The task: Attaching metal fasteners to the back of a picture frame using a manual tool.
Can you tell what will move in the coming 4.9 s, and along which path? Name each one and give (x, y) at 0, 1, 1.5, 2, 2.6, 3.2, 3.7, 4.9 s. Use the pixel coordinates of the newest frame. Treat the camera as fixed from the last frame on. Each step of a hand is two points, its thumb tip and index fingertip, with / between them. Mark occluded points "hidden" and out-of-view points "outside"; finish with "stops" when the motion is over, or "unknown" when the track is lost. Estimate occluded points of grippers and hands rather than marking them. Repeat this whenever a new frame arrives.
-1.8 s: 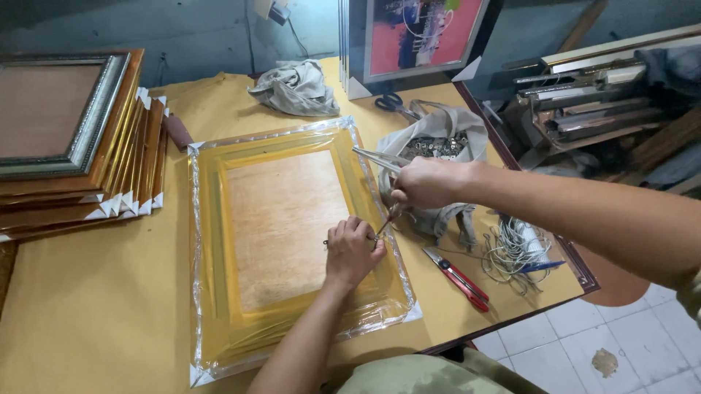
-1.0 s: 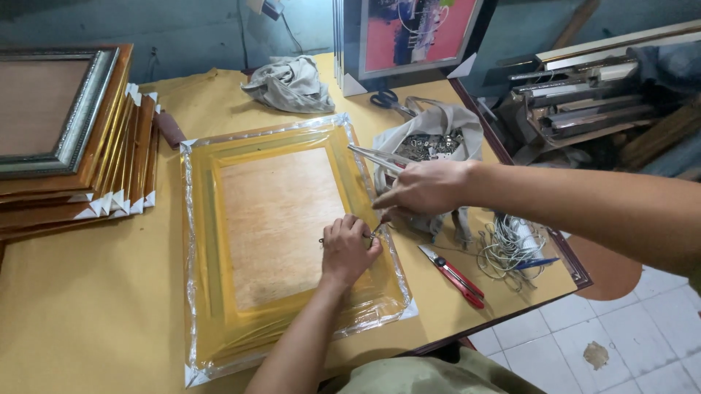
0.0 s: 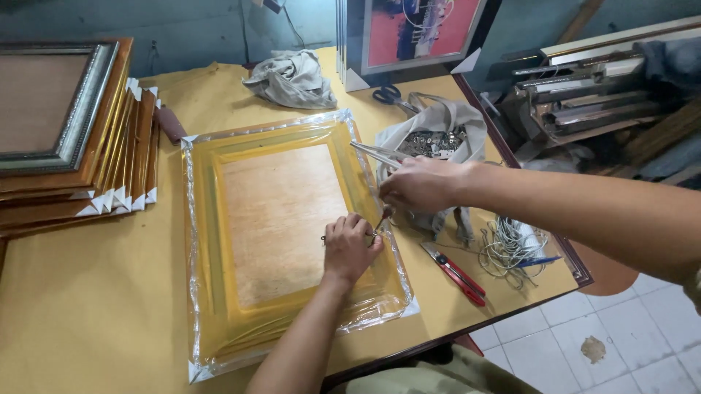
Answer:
left hand: (378, 241)/(368, 236) (378, 239)/(368, 236) (378, 240)/(368, 237) (381, 240)/(368, 236) (386, 247)/(367, 237) (387, 244)/(368, 236) (387, 246)/(367, 236) (369, 240)/(359, 217)
right hand: (383, 197)/(382, 199) (391, 197)/(395, 199) (411, 199)/(393, 208) (394, 197)/(393, 199) (403, 203)/(399, 210) (395, 193)/(403, 197) (399, 213)/(397, 218) (394, 204)/(397, 210)

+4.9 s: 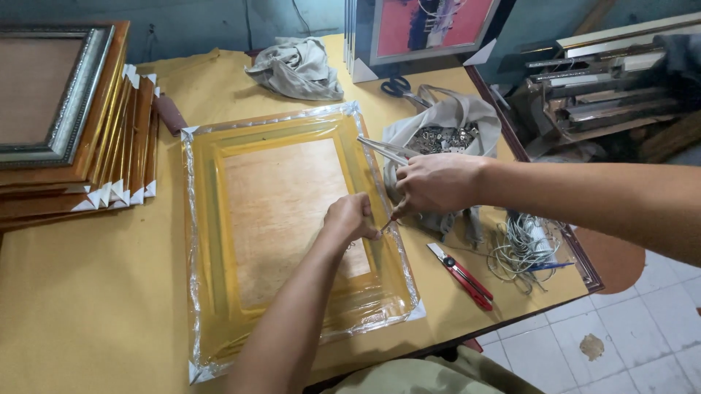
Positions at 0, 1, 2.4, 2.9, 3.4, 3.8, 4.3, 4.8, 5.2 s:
screwdriver with grey and red handle: (396, 213) (398, 216) (398, 213) (426, 226) (433, 238) (408, 237) (360, 207) (354, 203) (354, 203)
left hand: (377, 240)/(367, 216) (381, 239)/(366, 212) (381, 238)/(367, 211) (383, 238)/(369, 214) (359, 238)/(358, 218) (327, 266)/(321, 238) (331, 251)/(317, 227) (330, 237)/(328, 237) (327, 239)/(323, 229)
right hand: (407, 208)/(409, 213) (414, 209)/(408, 216) (397, 212)/(391, 214) (439, 218)/(448, 235) (450, 250)/(440, 245) (413, 256)/(416, 234) (373, 221)/(370, 202) (344, 247)/(345, 237) (346, 242)/(348, 241)

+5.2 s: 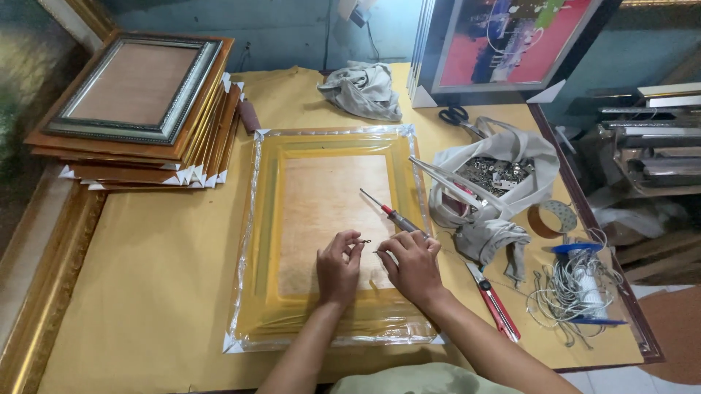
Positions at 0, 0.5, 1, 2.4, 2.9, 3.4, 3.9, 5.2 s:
small dark metal hanger fastener: (365, 241) (371, 243) (374, 248) (379, 251) stops
left hand: (362, 246)/(359, 235) (366, 249)/(361, 234) (370, 251)/(367, 239) (373, 253)/(373, 241) (377, 254)/(373, 241) (375, 253)/(375, 242) (374, 256)/(369, 250) (381, 254)/(376, 257)

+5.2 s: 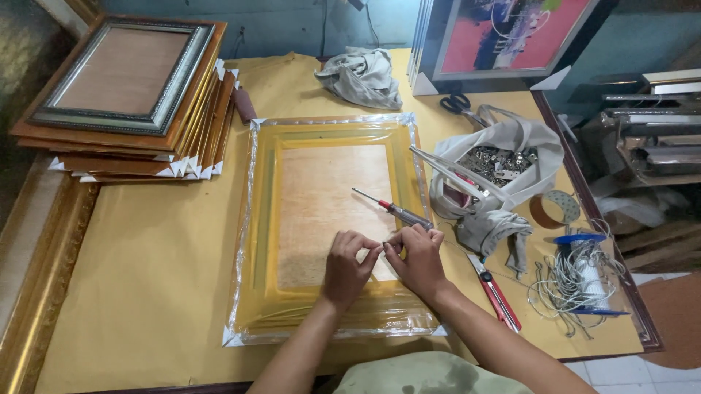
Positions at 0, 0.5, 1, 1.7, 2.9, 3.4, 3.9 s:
small dark metal hanger fastener: (382, 245) (383, 242) (361, 233) (370, 237) stops
left hand: (381, 248)/(376, 250) (381, 245)/(377, 244) (358, 237)/(356, 238) (366, 238)/(369, 234) (372, 247)/(368, 236) (371, 248)/(367, 235) (367, 241)/(361, 229)
right hand: (385, 244)/(391, 248) (385, 244)/(391, 247) (392, 242)/(392, 238) (382, 243)/(382, 241) (380, 247)/(374, 241) (378, 251)/(371, 243) (393, 239)/(389, 227)

